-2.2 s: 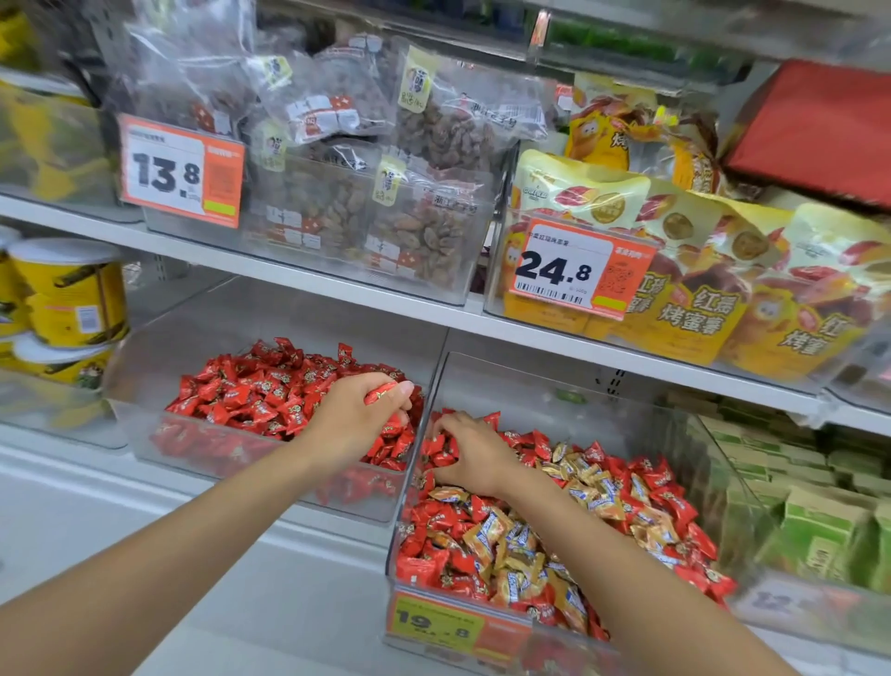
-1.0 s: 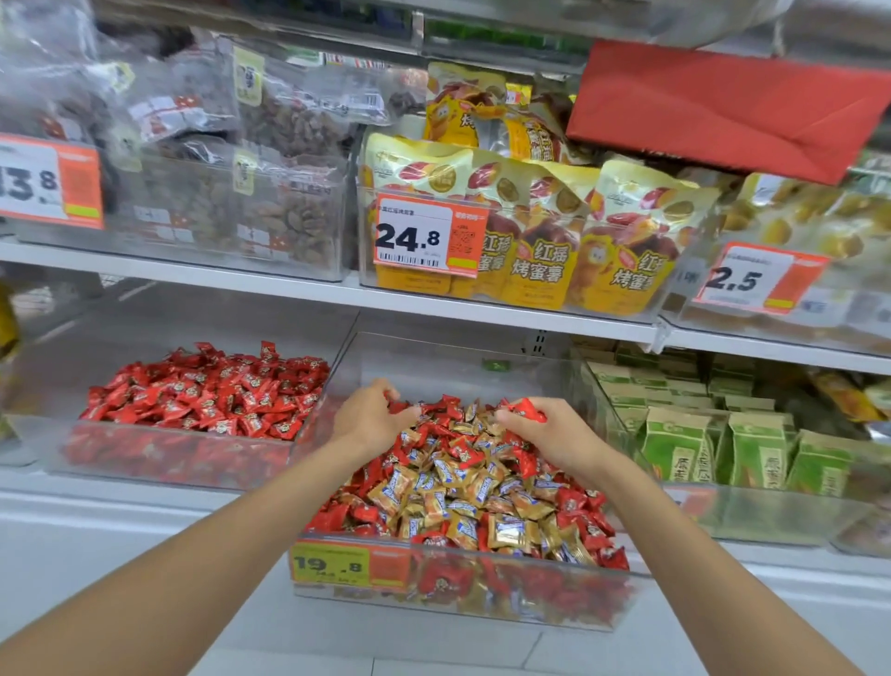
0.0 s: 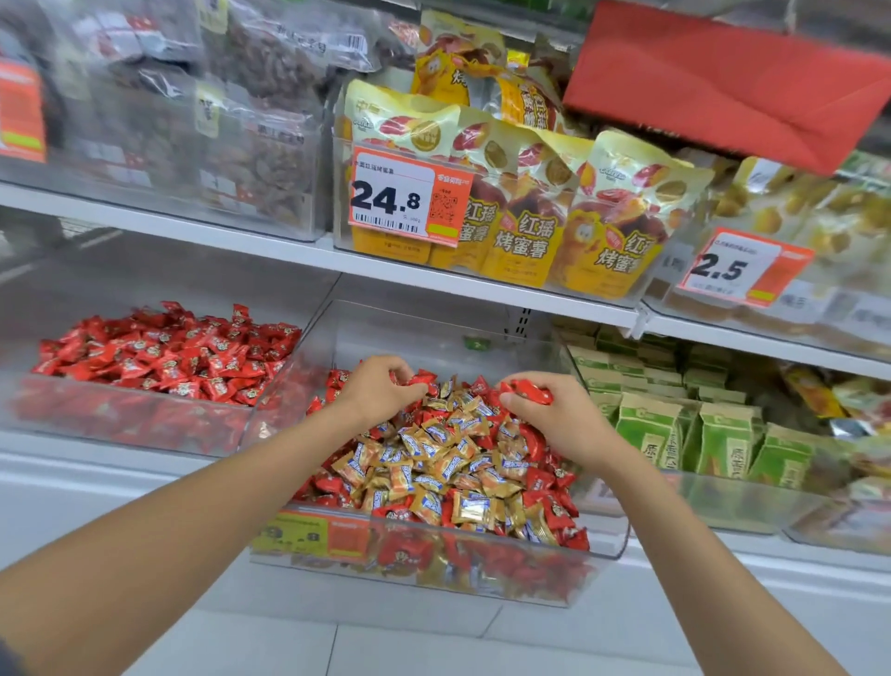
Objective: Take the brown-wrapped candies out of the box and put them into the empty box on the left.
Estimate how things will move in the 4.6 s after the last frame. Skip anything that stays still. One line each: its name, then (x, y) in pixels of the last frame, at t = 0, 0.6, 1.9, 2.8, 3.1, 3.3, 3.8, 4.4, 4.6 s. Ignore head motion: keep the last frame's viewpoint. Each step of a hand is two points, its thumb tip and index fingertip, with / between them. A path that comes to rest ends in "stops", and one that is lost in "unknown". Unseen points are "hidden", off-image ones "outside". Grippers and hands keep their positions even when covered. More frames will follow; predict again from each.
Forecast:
handful of red-wrapped candies: (406, 379) (443, 477) (555, 486) (283, 331) (114, 301) (80, 293) hidden hidden hidden
handful of red-wrapped candies: (525, 393) (548, 408) (664, 433) (430, 365) (258, 318) (207, 291) hidden hidden hidden
left hand: (426, 386)/(411, 388) (469, 518)/(463, 501) (578, 518)/(561, 496) (316, 354)/(302, 344) (153, 317)/(132, 312) (126, 298)/(118, 298) (221, 332)/(235, 323) (428, 465)/(435, 434) (428, 471)/(433, 450)
right hand: (500, 392)/(493, 398) (519, 408)/(511, 405) (634, 412)/(625, 412) (403, 365)/(396, 361) (227, 310)/(222, 309) (164, 306)/(193, 306) (371, 354)/(367, 335) (502, 463)/(495, 436) (468, 471)/(468, 459)

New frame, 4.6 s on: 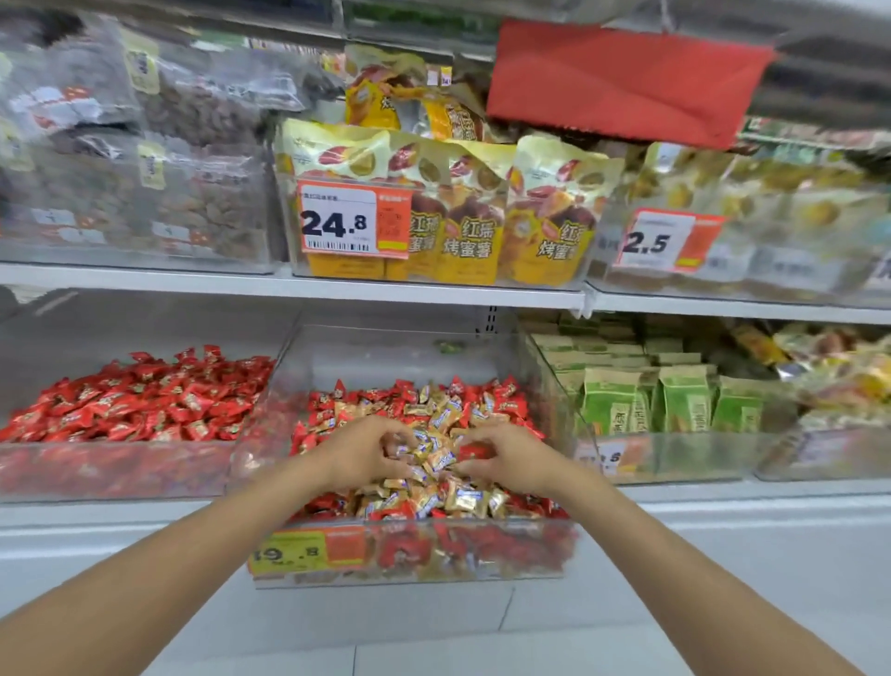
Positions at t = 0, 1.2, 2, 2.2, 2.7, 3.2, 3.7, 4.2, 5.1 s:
handful of red-wrapped candies: (395, 447) (485, 413) (512, 387) (512, 404) (470, 377) (343, 379) (339, 386) (308, 353) (236, 367)
handful of red-wrapped candies: (475, 452) (627, 402) (619, 406) (616, 403) (612, 384) (492, 392) (461, 389) (395, 404) (358, 403)
left hand: (416, 473)/(417, 453) (521, 427)/(498, 434) (540, 403)/(518, 370) (525, 425)/(515, 384) (485, 370)/(479, 369) (352, 370)/(354, 362) (364, 379)/(354, 382) (330, 340)/(328, 332) (259, 354)/(257, 348)
right hand: (452, 466)/(452, 455) (610, 401)/(600, 400) (597, 406)/(588, 403) (598, 405)/(588, 401) (590, 385)/(582, 372) (485, 387)/(465, 385) (441, 390)/(447, 397) (369, 409)/(369, 404) (339, 409)/(325, 395)

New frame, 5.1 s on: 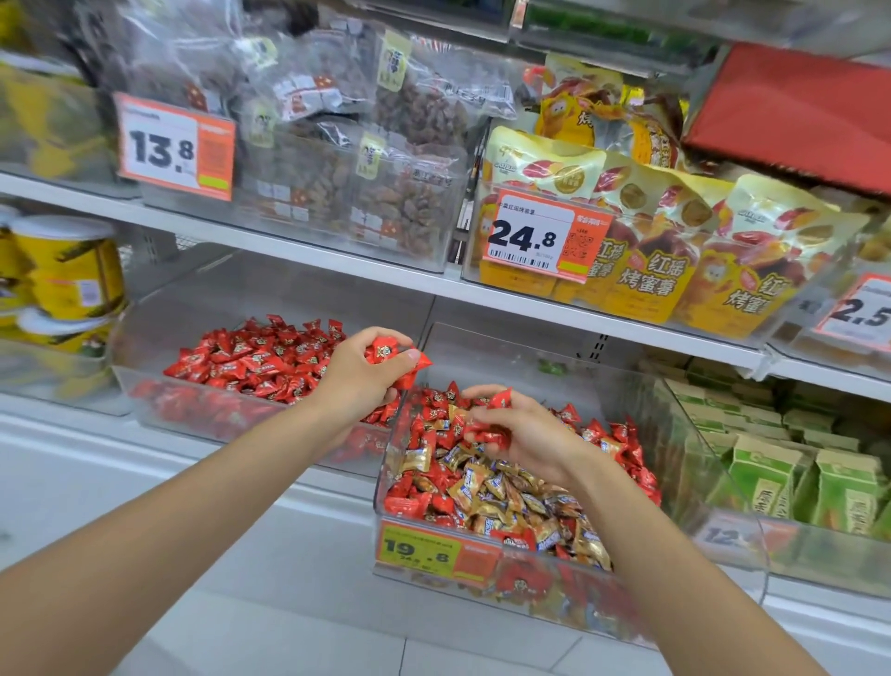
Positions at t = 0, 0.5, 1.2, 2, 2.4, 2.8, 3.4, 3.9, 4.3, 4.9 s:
handful of red-wrapped candies: (394, 357) (386, 358) (385, 361) (370, 370) (373, 373) (372, 370) (372, 367) (230, 316) hidden hidden
handful of red-wrapped candies: (491, 415) (483, 410) (461, 418) (459, 425) (410, 488) (431, 445) (484, 414) (369, 337) hidden hidden
left hand: (417, 349)/(414, 342) (411, 350)/(410, 344) (409, 356)/(408, 350) (398, 366)/(397, 360) (398, 369)/(396, 364) (398, 367)/(398, 356) (396, 364)/(396, 349) (257, 324)/(250, 312) (251, 327)/(245, 303) (494, 461)/(447, 409)
right hand: (471, 416)/(460, 399) (455, 399)/(454, 396) (444, 430)/(448, 428) (435, 436)/(432, 430) (393, 523)/(390, 492) (425, 460)/(417, 436) (471, 423)/(465, 409) (352, 341)/(359, 330) (348, 341)/(360, 307) (573, 442)/(564, 434)

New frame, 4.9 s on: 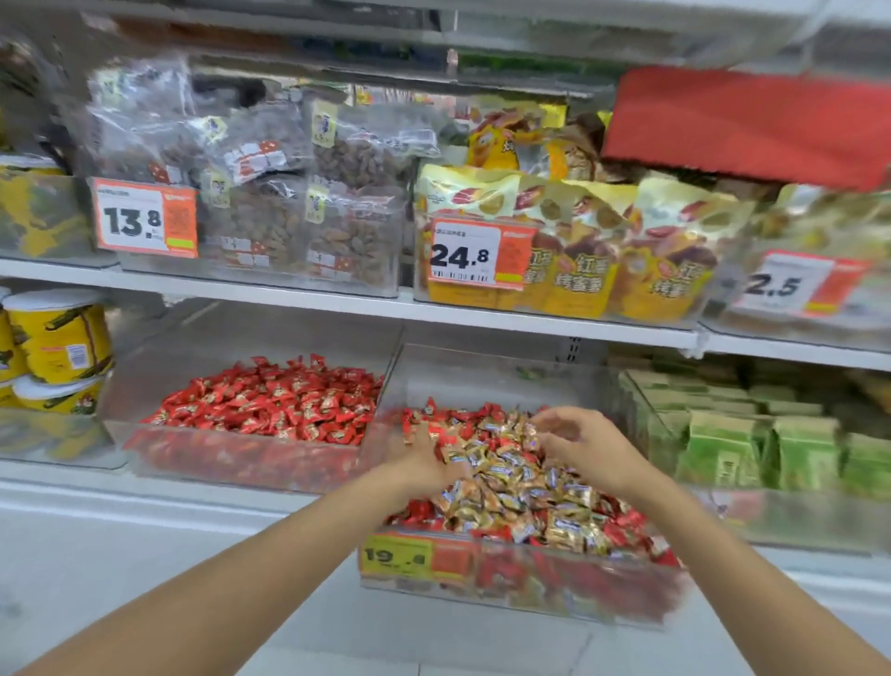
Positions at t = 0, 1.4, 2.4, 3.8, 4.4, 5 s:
handful of red-wrapped candies: hidden (349, 384) (344, 393) (478, 436) (470, 417) (481, 438)
handful of red-wrapped candies: hidden (465, 467) (502, 414) (573, 428) (587, 424) (581, 433)
left hand: (468, 466)/(423, 423) (385, 378)/(387, 382) (379, 393)/(383, 384) (477, 446)/(478, 442) (482, 424)/(471, 420) (496, 453)/(489, 424)
right hand: (536, 438)/(527, 431) (445, 476)/(452, 473) (483, 410)/(478, 423) (550, 420)/(542, 419) (567, 413)/(560, 413) (560, 424)/(551, 424)

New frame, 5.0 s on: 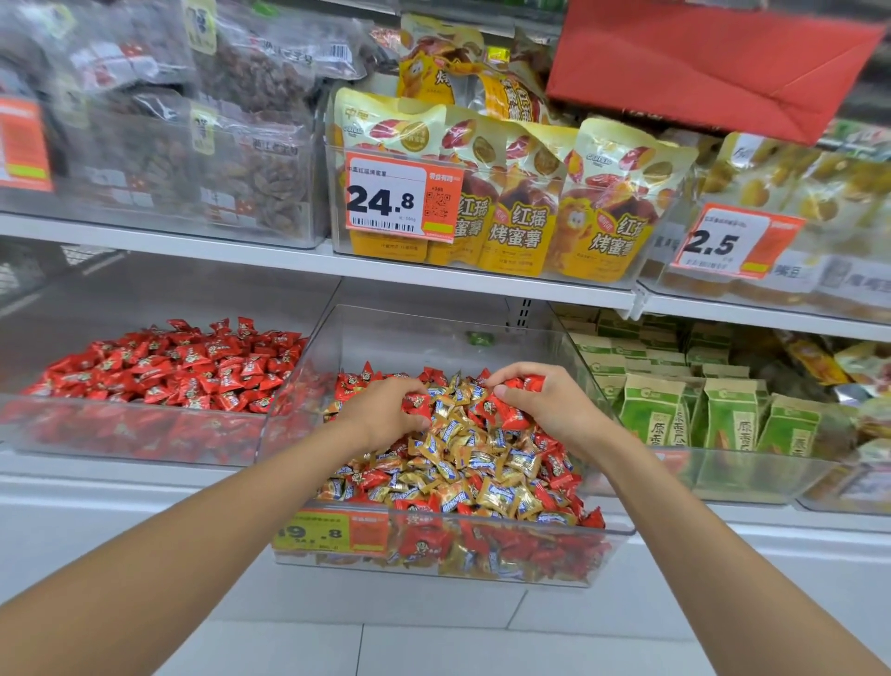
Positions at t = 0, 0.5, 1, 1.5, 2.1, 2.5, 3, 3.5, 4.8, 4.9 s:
handful of red-wrapped candies: (416, 404) (287, 355) (129, 325) hidden hidden hidden hidden hidden hidden hidden
handful of red-wrapped candies: (515, 397) (433, 390) (216, 333) hidden hidden hidden hidden hidden hidden hidden
left hand: (431, 419)/(427, 390) (313, 367)/(301, 360) (156, 314)/(145, 306) (291, 355)/(300, 340) (414, 393)/(411, 376) (389, 365)/(392, 377) (375, 361)/(374, 359) (402, 374)/(405, 360) (428, 399)/(406, 397) (427, 399)/(399, 401)
right hand: (495, 388)/(485, 388) (414, 377)/(403, 380) (180, 358)/(197, 323) (412, 376)/(405, 373) (496, 399)/(490, 401) (497, 385)/(483, 383) (427, 393)/(415, 374) (467, 404)/(455, 388) (460, 419)/(455, 412) (459, 411)/(451, 396)

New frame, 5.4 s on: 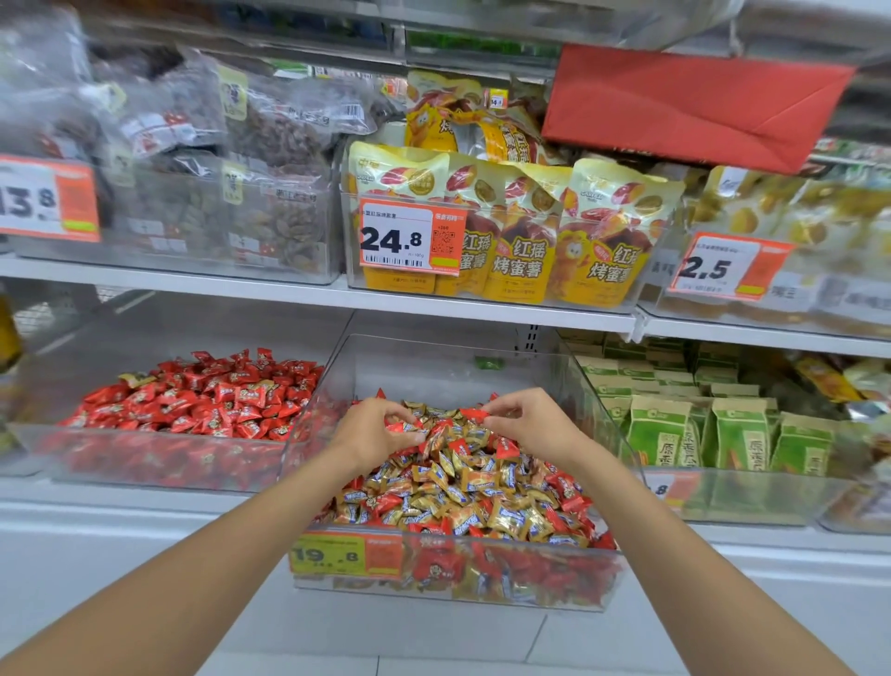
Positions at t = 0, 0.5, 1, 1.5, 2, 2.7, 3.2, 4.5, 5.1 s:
handful of red-wrapped candies: (402, 428) (406, 435) (331, 409) (121, 364) hidden hidden hidden hidden hidden
red-wrapped candy: (475, 414) (471, 428) (409, 395) (226, 351) hidden hidden hidden hidden hidden
brown-wrapped candy: (135, 379) (135, 379) hidden hidden hidden (244, 357) hidden hidden hidden
red-wrapped candy: hidden hidden hidden hidden hidden hidden hidden (525, 408) (521, 439)
left hand: (429, 440)/(420, 429) (421, 447)/(411, 423) (361, 418)/(343, 404) (147, 375)/(136, 364) (141, 381)/(135, 362) (267, 368)/(270, 358) (426, 428)/(434, 420) (438, 412)/(445, 397) (413, 406)/(436, 405)
right hand: (484, 417)/(476, 414) (478, 433)/(479, 435) (416, 406)/(420, 418) (230, 355)/(241, 362) (250, 392)/(264, 379) (343, 362)/(341, 357) (528, 414)/(520, 415) (522, 410)/(526, 413) (504, 445)/(489, 443)

